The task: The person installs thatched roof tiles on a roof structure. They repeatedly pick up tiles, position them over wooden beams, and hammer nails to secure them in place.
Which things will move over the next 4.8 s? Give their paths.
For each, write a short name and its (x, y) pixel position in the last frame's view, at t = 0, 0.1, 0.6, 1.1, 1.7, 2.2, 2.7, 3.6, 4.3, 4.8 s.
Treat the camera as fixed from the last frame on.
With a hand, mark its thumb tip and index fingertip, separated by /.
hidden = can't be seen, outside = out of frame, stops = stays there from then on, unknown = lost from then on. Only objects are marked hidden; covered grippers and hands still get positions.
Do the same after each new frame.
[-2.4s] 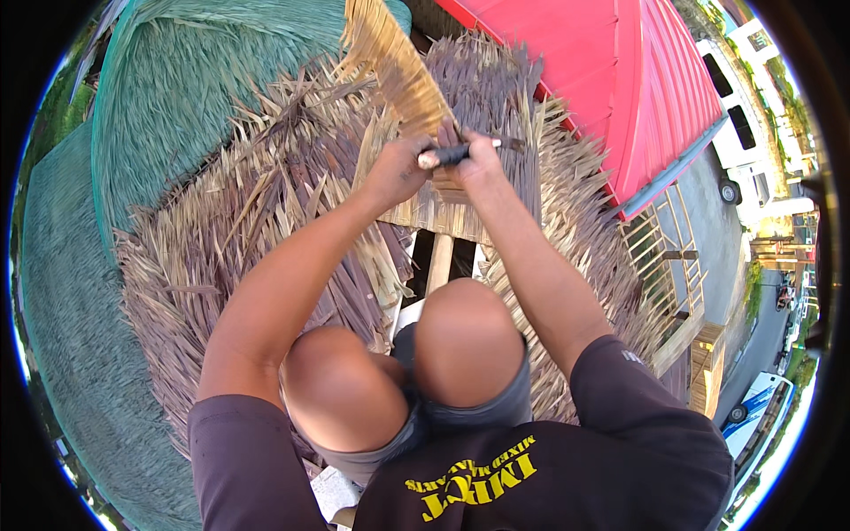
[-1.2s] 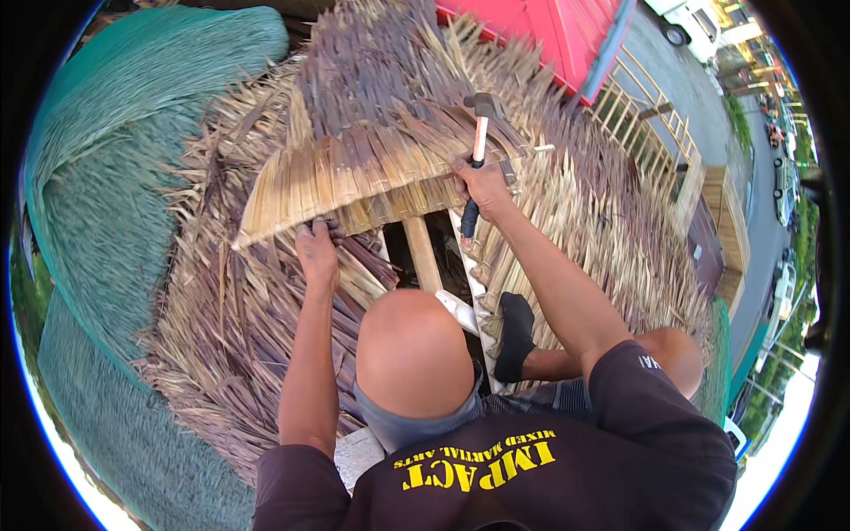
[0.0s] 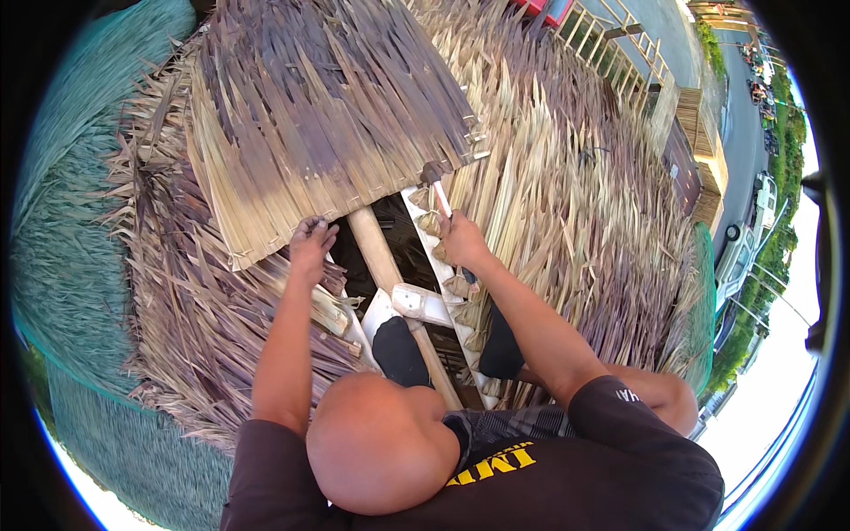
claw hammer with black grip: (444, 204) (445, 205) (439, 199) (428, 194) (432, 186) (429, 148) (442, 199) (393, 228) (336, 239) (341, 247)
palm thatch panel: (329, 113) (332, 115) (328, 126) (327, 124) (325, 128) (325, 127) (325, 136) stops
small metal nails: hidden hidden hidden hidden hidden hidden (392, 227) (354, 253) hidden hidden
left hand: (324, 222)/(323, 220) (334, 228)/(334, 225) (400, 182)/(396, 179) (398, 184)/(393, 180) (382, 183)/(383, 186) (386, 184)/(392, 190) (390, 229)/(383, 218) (354, 257)/(354, 250) (312, 231)/(308, 223) (306, 233)/(305, 218)
right hand: (439, 216)/(450, 225) (440, 216)/(451, 226) (441, 217)/(448, 225) (432, 212)/(438, 222) (435, 197)/(440, 213) (435, 185)/(441, 194) (452, 189)/(441, 212) (394, 212)/(388, 237) (347, 257)/(362, 260) (352, 262)/(364, 262)

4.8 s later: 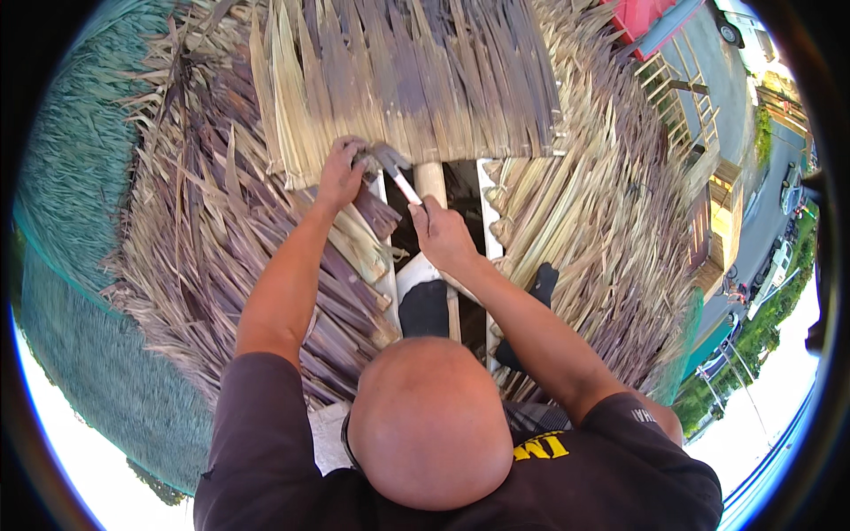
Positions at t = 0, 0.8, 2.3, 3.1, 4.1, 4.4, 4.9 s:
claw hammer with black grip: (408, 190) (401, 181) (635, 499) hidden outside outside hidden
palm thatch panel: hidden hidden hidden outside outside outside (740, 458)
left hand: (360, 165)/(365, 149) (371, 168)/(370, 158) (641, 479)/(646, 477) (581, 500)/(584, 495) (539, 504)/(559, 495) (489, 513)/(511, 508) (605, 501)/(606, 485)
right hand: (416, 209)/(425, 214) (408, 200)/(423, 203) (614, 505)/(608, 506) outside outside outside unknown

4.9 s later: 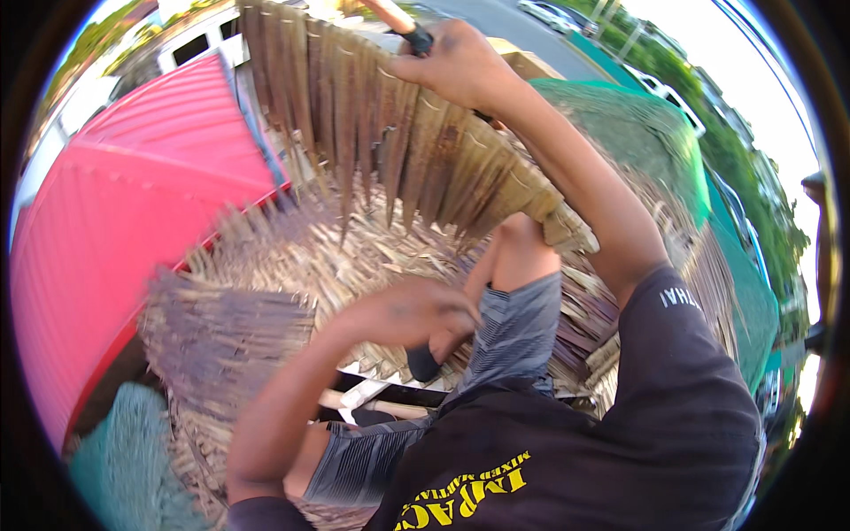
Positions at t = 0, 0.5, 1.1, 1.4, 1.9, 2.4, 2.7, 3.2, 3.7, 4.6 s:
claw hammer with black grip: (394, 17) (184, 281) (337, 320) (329, 331) (315, 345) (317, 346) (324, 341) (330, 346) (338, 346) (319, 351)
palm thatch panel: (392, 133) (239, 331) (254, 373) (259, 376) stops
left hand: (468, 328)/(471, 318) (159, 278)/(143, 257) (313, 389)/(305, 363) (323, 390)/(310, 370) (313, 375)/(303, 368) (319, 367)/(312, 365) (307, 371)/(305, 371) (315, 365)/(312, 358) stops
right hand: (391, 70)/(422, 74) (207, 311)/(220, 301) (339, 338)/(352, 339) (326, 338)/(337, 342) (308, 342)/(306, 358) (309, 346)/(309, 362) (317, 346)/(326, 354) (333, 353)/(354, 355) (339, 353)/(362, 356) (328, 359)/(338, 354)

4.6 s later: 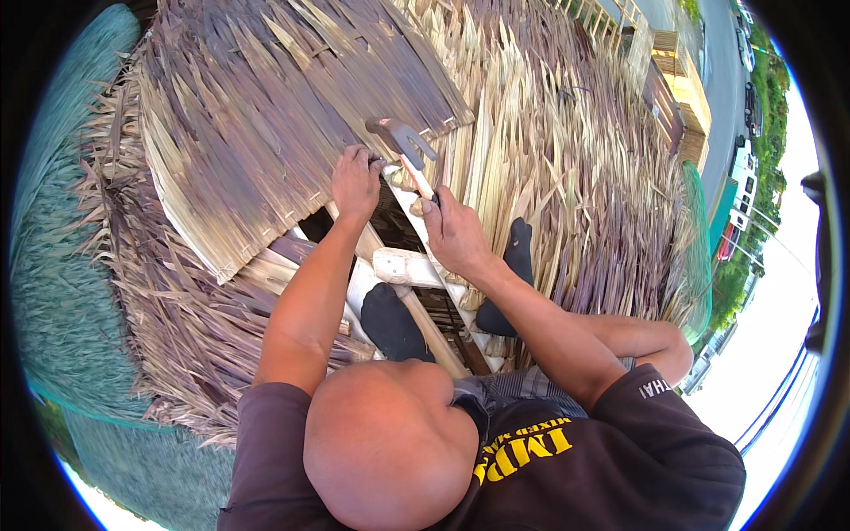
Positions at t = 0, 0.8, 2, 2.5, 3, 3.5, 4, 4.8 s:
claw hammer with black grip: (418, 178) (415, 175) (410, 190) (374, 205) (345, 224) (327, 232) (321, 244) (583, 170)
small metal nails: hidden hidden (398, 227) (338, 233) hidden hidden hidden hidden
left hand: (379, 161)/(372, 158) (356, 169)/(365, 167) (404, 231)/(400, 216) (337, 229)/(337, 227) (282, 226)/(278, 219) (295, 227)/(288, 221) (288, 229)/(280, 219) (333, 144)/(352, 115)
right hand: (424, 204)/(436, 206) (420, 196)/(428, 211) (418, 193)/(413, 226) (378, 213)/(377, 241) (358, 242)/(375, 244) (347, 251)/(363, 249) (325, 267)/(345, 262) (563, 204)/(552, 240)

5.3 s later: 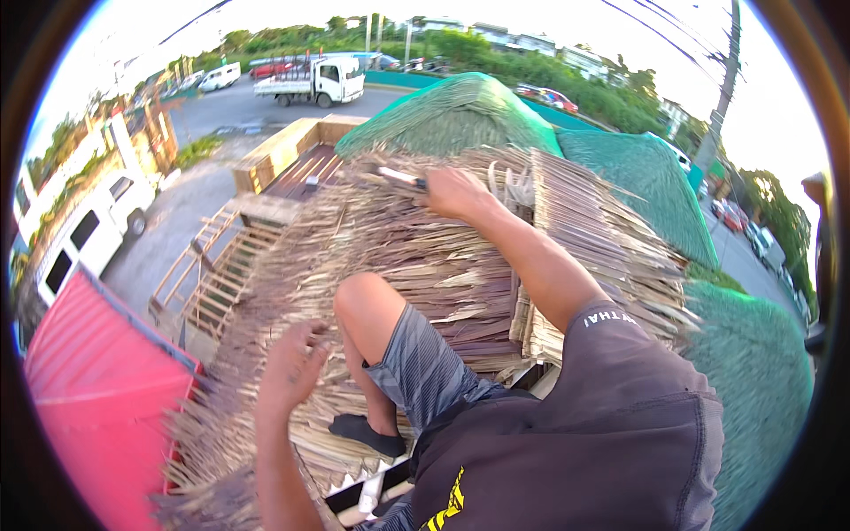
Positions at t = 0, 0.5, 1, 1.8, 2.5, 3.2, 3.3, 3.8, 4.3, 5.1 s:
claw hammer with black grip: (404, 178) (545, 219) (499, 163) (103, 375) outside (309, 505) (323, 498) (318, 463) (345, 473) (322, 473)
palm thatch panel: (598, 232) (607, 261) (586, 238) (207, 345) outside (275, 523) (293, 528) (315, 529) (312, 528) outside
stack of palm thatch panels: (578, 259) (578, 259) (577, 312) hidden hidden hidden hidden hidden hidden hidden
left hand: (328, 348)/(325, 327) (391, 366)/(393, 351) (532, 358)/(544, 325) (287, 419)/(288, 395) outside outside outside outside outside (334, 491)/(325, 491)
right hand: (425, 201)/(439, 195) (539, 250)/(561, 230) (517, 206)/(525, 193) (166, 353)/(125, 335) (280, 509)/(274, 506) (320, 518)/(333, 515) (335, 508)/(347, 503) (325, 467)/(335, 457) (353, 473)/(363, 466) (317, 477)/(326, 487)

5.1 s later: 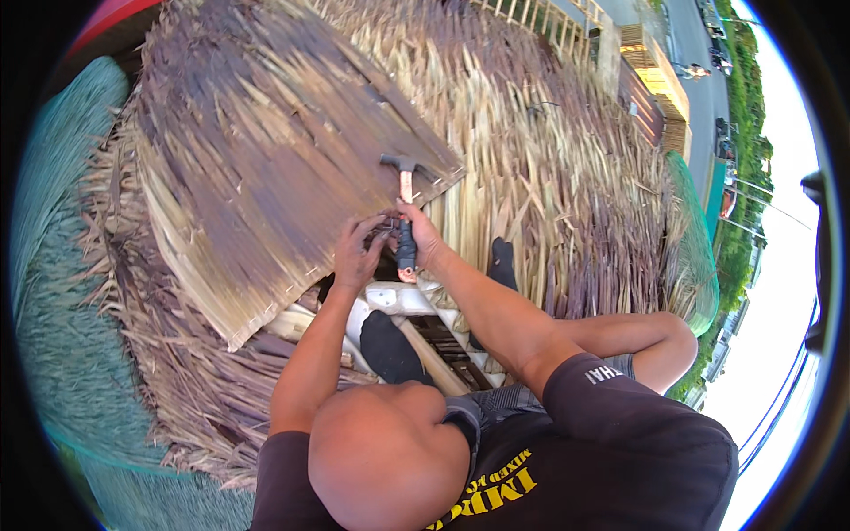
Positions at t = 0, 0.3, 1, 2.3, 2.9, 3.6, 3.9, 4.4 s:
claw hammer with black grip: (406, 210) (405, 208) (430, 212) (443, 246) (412, 229) (363, 241) (343, 239) (339, 267)
left hand: (382, 234)/(379, 220) (382, 242)/(383, 229) (374, 229)/(374, 222) (378, 234)/(371, 212) (356, 233)/(348, 216) (337, 278)/(331, 272) (253, 302)/(250, 296) (256, 304)/(254, 303)
right hand: (397, 201)/(382, 215) (398, 201)/(380, 214) (414, 222)/(419, 235) (439, 274)/(441, 265) (407, 226)/(408, 253) (356, 228)/(355, 254) (353, 257)/(373, 265) (349, 284)/(373, 280)

